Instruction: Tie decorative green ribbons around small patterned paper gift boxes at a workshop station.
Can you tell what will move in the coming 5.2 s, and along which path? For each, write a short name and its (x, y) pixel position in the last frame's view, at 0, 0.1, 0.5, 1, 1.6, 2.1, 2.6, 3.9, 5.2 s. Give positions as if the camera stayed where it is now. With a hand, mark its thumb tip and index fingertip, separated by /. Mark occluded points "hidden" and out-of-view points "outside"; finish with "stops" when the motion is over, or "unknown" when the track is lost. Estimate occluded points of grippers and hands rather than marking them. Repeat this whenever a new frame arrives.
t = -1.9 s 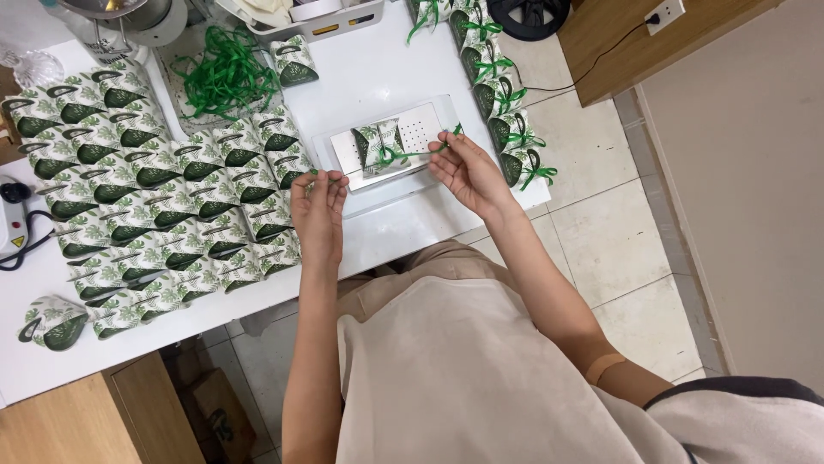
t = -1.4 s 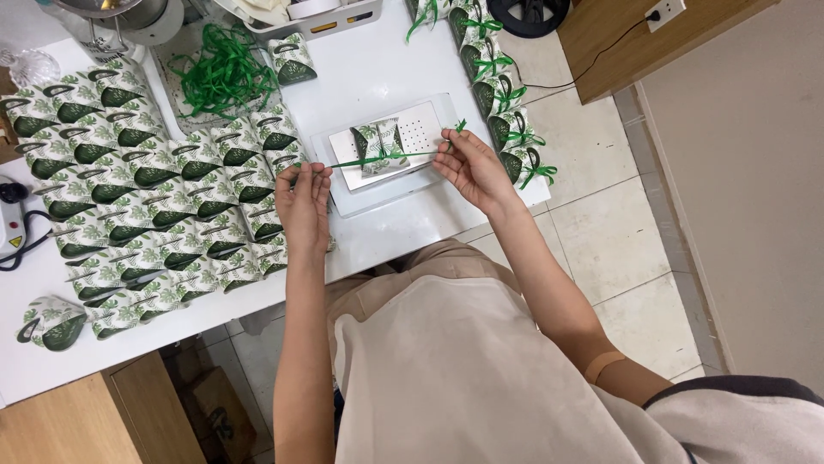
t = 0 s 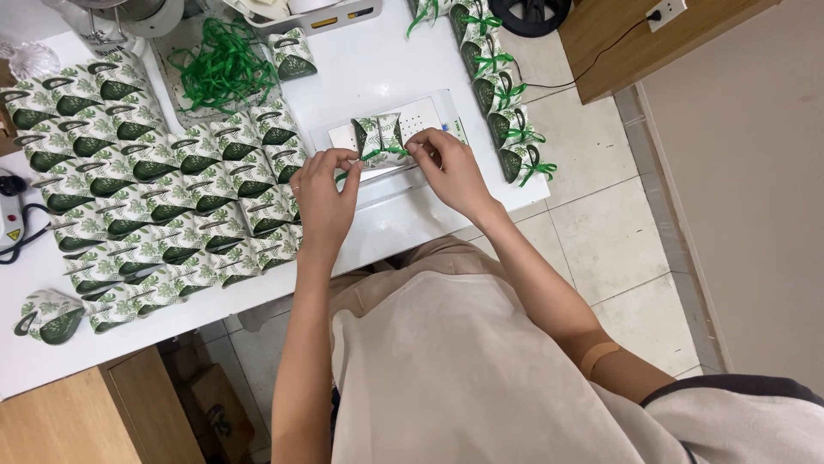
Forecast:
left hand: (360, 164)/(355, 160) (358, 166)/(354, 167) (375, 165)/(374, 164) (382, 159)/(384, 152) (382, 153)/(382, 142) (380, 155)/(374, 151) (391, 160)/(390, 149) (391, 166)/(391, 157) (387, 158)/(383, 153)
right hand: (411, 147)/(412, 147) (414, 146)/(415, 152) (407, 164)/(400, 160) (400, 151)/(398, 141) (402, 145)/(407, 142) (404, 148)/(402, 138) (401, 158)/(398, 149) (395, 145)/(396, 149) (399, 156)/(397, 153)

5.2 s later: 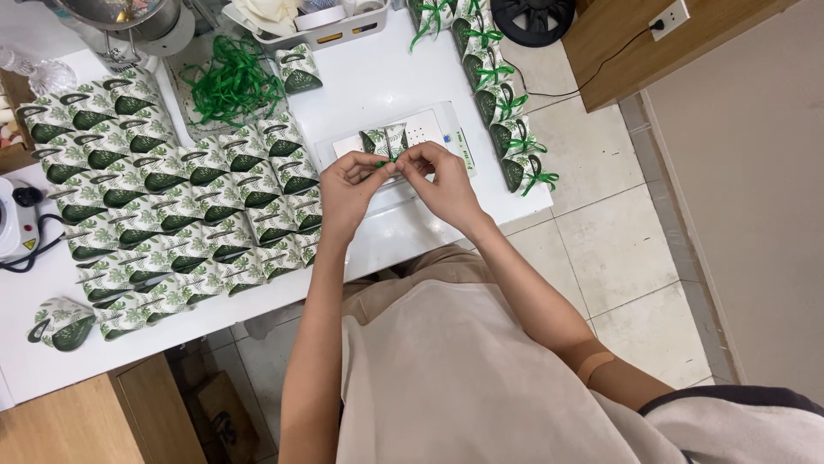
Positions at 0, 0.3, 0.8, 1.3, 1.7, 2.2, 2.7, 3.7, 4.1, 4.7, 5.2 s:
leaf-patterned paper gift box: (385, 144) (385, 144) (385, 147) (392, 152) (394, 154) (391, 155) (392, 155) (386, 156) (387, 156) (397, 163) (403, 150)
green satin ribbon: (391, 161) (391, 161) (388, 163) (380, 163) (382, 168) (383, 168) (386, 169) (390, 171) (396, 172) (405, 176) (412, 151)
left hand: (390, 167)/(386, 161) (388, 168)/(382, 162) (381, 170)/(376, 167) (373, 168)/(370, 165) (375, 170)/(372, 171) (380, 175)/(376, 175) (384, 176)/(381, 174) (399, 184)/(398, 178) (404, 185)/(403, 181) (385, 181)/(372, 140) (406, 174)/(387, 146)
right hand: (402, 165)/(400, 161) (400, 167)/(400, 164) (388, 175)/(373, 139) (386, 172)/(372, 146) (383, 157)/(373, 151) (381, 159)/(384, 153) (383, 159)/(384, 156) (373, 144)/(378, 144) (371, 145)/(377, 146) (412, 194)/(414, 159) (425, 173)/(429, 139)

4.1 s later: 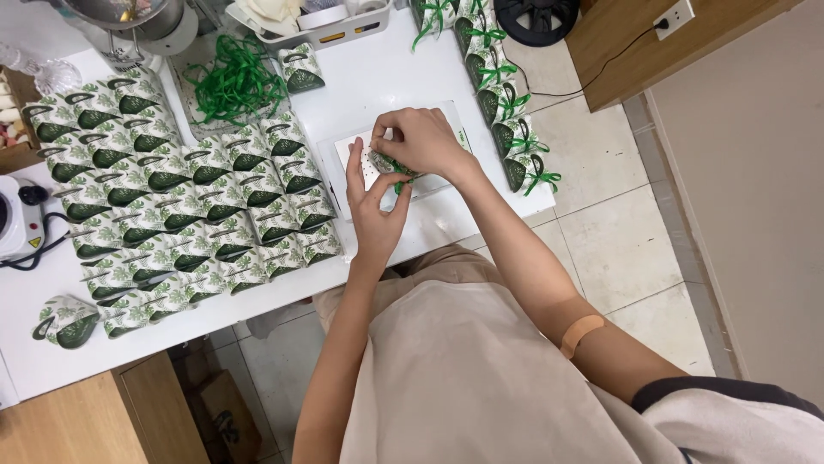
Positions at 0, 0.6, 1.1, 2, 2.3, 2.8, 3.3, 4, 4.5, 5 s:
leaf-patterned paper gift box: (391, 156) (402, 163) (408, 150) (405, 149) (402, 146) (397, 149) stops
green satin ribbon: (400, 173) (410, 176) (417, 152) (410, 157) (405, 156) (410, 159) (407, 164) (407, 172) (401, 162) (407, 158)
left hand: (409, 185)/(407, 181) (390, 181)/(377, 140) (411, 174)/(392, 146) (408, 168)/(395, 137) (408, 168)/(384, 126) (407, 169)/(380, 128) (401, 165)/(377, 138) (404, 161)/(402, 160) (424, 165)/(389, 128) (420, 180)/(386, 153)
right hand: (376, 145)/(382, 146) (417, 194)/(419, 159) (430, 173)/(434, 139) (420, 180)/(421, 157) (442, 154)/(419, 118) (425, 162)/(418, 152) (417, 175)/(412, 167) (408, 176)/(410, 171) (407, 187)/(410, 176) (423, 161)/(416, 142)

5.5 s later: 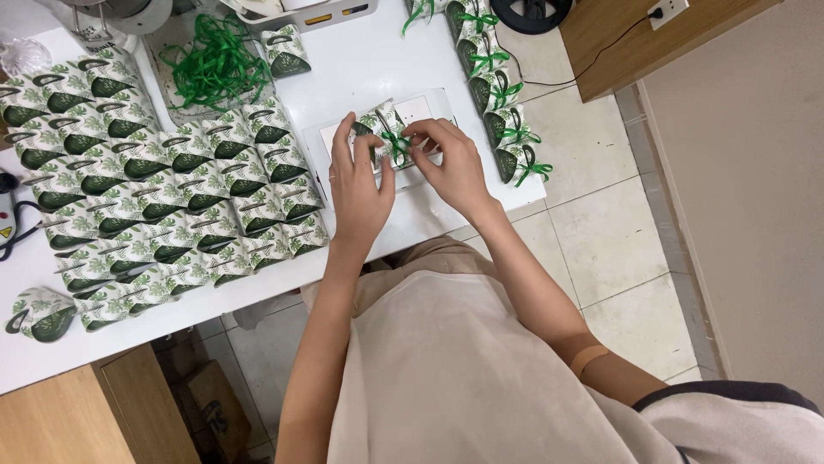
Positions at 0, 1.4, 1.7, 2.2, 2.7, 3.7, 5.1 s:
left hand: (385, 158)/(379, 145) (396, 152)/(384, 155) (393, 149)/(383, 151) (380, 150)/(358, 136) (399, 152)/(368, 148) (400, 154)/(394, 147) (384, 140)/(380, 140)
right hand: (413, 149)/(406, 132) (423, 116)/(408, 104) (391, 138)/(395, 111) (413, 143)/(417, 136) (397, 168)/(392, 159) (403, 154)/(400, 134) (416, 138)/(417, 133)

